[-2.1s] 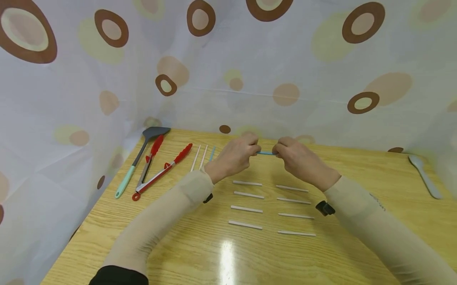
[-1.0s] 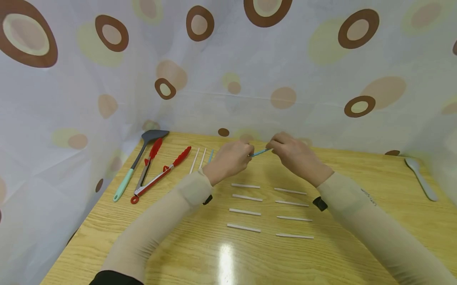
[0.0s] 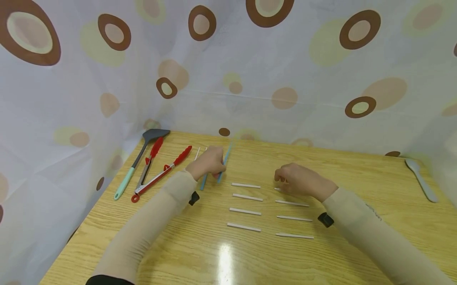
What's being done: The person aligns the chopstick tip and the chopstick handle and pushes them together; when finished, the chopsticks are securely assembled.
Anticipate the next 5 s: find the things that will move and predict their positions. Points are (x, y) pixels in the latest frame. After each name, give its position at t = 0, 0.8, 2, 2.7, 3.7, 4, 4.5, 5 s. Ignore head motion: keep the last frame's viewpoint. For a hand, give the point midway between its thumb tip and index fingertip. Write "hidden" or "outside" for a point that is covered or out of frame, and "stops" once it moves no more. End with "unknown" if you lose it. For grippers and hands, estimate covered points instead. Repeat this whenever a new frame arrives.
blue chopstick: (224, 165) (216, 169) (218, 156) stops
white chopstick handle: (246, 185) (246, 185) (246, 185) (247, 186) (247, 169) (251, 166) (251, 162) (252, 162)
white chopstick tip: (290, 191) (290, 191) (290, 191) (289, 191) (289, 174) (285, 166) (282, 164) (280, 164)
left hand: (226, 170) (221, 172) (246, 176) (253, 185) (254, 170) (258, 167) (257, 163) (257, 162)
right hand: (282, 184) (286, 190) (288, 190) (287, 189) (290, 174) (287, 167) (283, 165) (281, 166)

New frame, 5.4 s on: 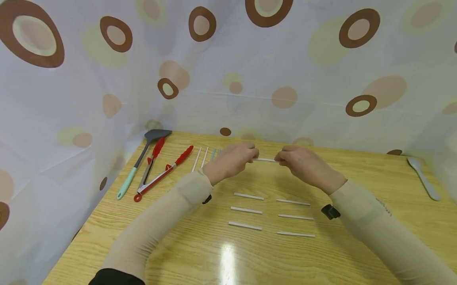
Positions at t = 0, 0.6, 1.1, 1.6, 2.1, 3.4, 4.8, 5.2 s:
white chopstick handle: (253, 159) (254, 162) (254, 161) (254, 161) (254, 161) (235, 173) (219, 181) (217, 181)
white chopstick tip: (279, 162) (277, 164) (276, 163) (275, 163) (275, 161) (244, 149) (225, 160) (226, 156)
left hand: (256, 161) (255, 162) (256, 161) (256, 161) (257, 162) (240, 173) (229, 175) (240, 178)
right hand: (282, 162) (281, 165) (281, 164) (279, 164) (279, 161) (284, 184) (289, 199) (290, 199)

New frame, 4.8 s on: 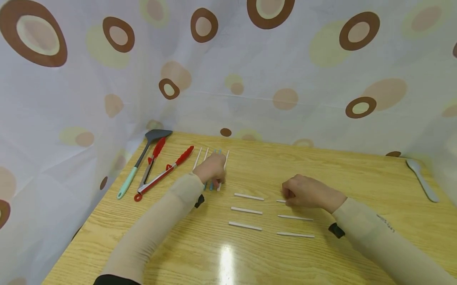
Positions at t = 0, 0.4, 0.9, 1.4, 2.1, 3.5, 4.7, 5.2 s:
white chopstick handle: (249, 196) (249, 196) (248, 197) (249, 197) (250, 176) (253, 165) (255, 163) (258, 162)
white chopstick tip: (290, 203) (291, 202) (291, 201) (291, 202) (296, 181) (292, 164) (284, 164) (282, 164)
left hand: (229, 176) (240, 178) (254, 197) (253, 195) (256, 177) (260, 167) (260, 162) (264, 162)
right hand: (289, 199) (290, 199) (293, 200) (292, 200) (295, 182) (289, 164) (285, 165) (284, 165)

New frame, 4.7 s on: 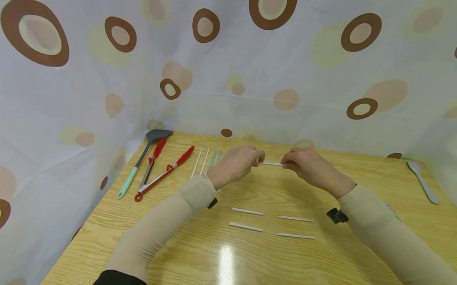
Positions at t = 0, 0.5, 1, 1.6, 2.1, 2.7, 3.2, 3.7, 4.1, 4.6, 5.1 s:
white chopstick handle: (256, 163) (259, 163) (259, 164) (258, 169) (245, 175) (232, 179) (230, 181) (229, 183) (231, 176) stops
white chopstick tip: (285, 165) (283, 165) (282, 165) (280, 164) (260, 152) (237, 158) stops
left hand: (261, 163) (265, 163) (262, 165) (263, 170) (252, 173) (237, 176) (236, 174) (238, 173) (256, 204) (254, 209) (254, 208)
right hand: (286, 166) (285, 166) (284, 167) (283, 166) (282, 174) (292, 209) (291, 212) stops

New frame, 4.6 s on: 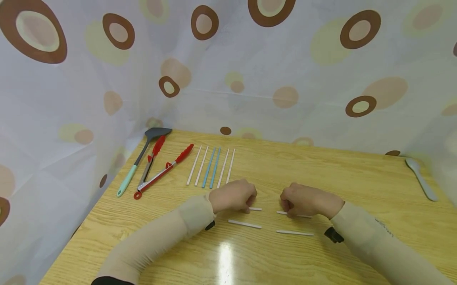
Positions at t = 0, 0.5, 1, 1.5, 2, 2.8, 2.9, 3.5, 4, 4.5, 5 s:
white chopstick handle: (247, 208) (248, 208) (248, 189) (250, 168) (255, 167) (257, 165) (257, 164) (259, 166) (260, 167) (258, 170) (258, 172)
white chopstick tip: (294, 215) (294, 215) (294, 198) (292, 172) (289, 167) (283, 167) (282, 166) (281, 167) (280, 168) (278, 168) (276, 166)
left hand: (253, 207) (253, 206) (255, 189) (259, 169) (263, 169) (265, 166) (264, 167) (263, 167) (264, 167) (265, 171) (265, 171)
right hand: (291, 211) (291, 211) (290, 194) (290, 171) (287, 169) (284, 168) (284, 168) (283, 169) (282, 168) stops

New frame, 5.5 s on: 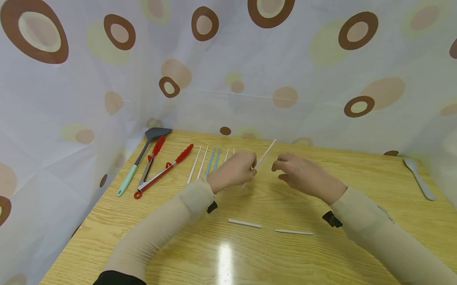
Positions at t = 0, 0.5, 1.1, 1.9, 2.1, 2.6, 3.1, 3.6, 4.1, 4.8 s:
white chopstick handle: (251, 174) (243, 177) (236, 180) (235, 180) (235, 180) (235, 176) (235, 176) (235, 176) (235, 176) hidden
white chopstick tip: (267, 151) (250, 153) (240, 159) stops
white chopstick handle: (245, 223) (245, 223) (245, 223) (245, 223) (245, 223) (245, 223) (246, 224) (246, 223) (253, 199) (257, 177)
white chopstick tip: (294, 232) (294, 232) (294, 232) (294, 232) (294, 232) (294, 232) (290, 231) (291, 232) (291, 209) (285, 176)
left hand: (260, 169) (248, 174) (242, 174) (243, 170) (244, 171) (258, 198) (254, 222) (254, 218) (260, 199) (265, 177)
right hand: (280, 175) (283, 207) (289, 226) (290, 226) (290, 226) (291, 228) (292, 230) (292, 230) (289, 206) (286, 177)

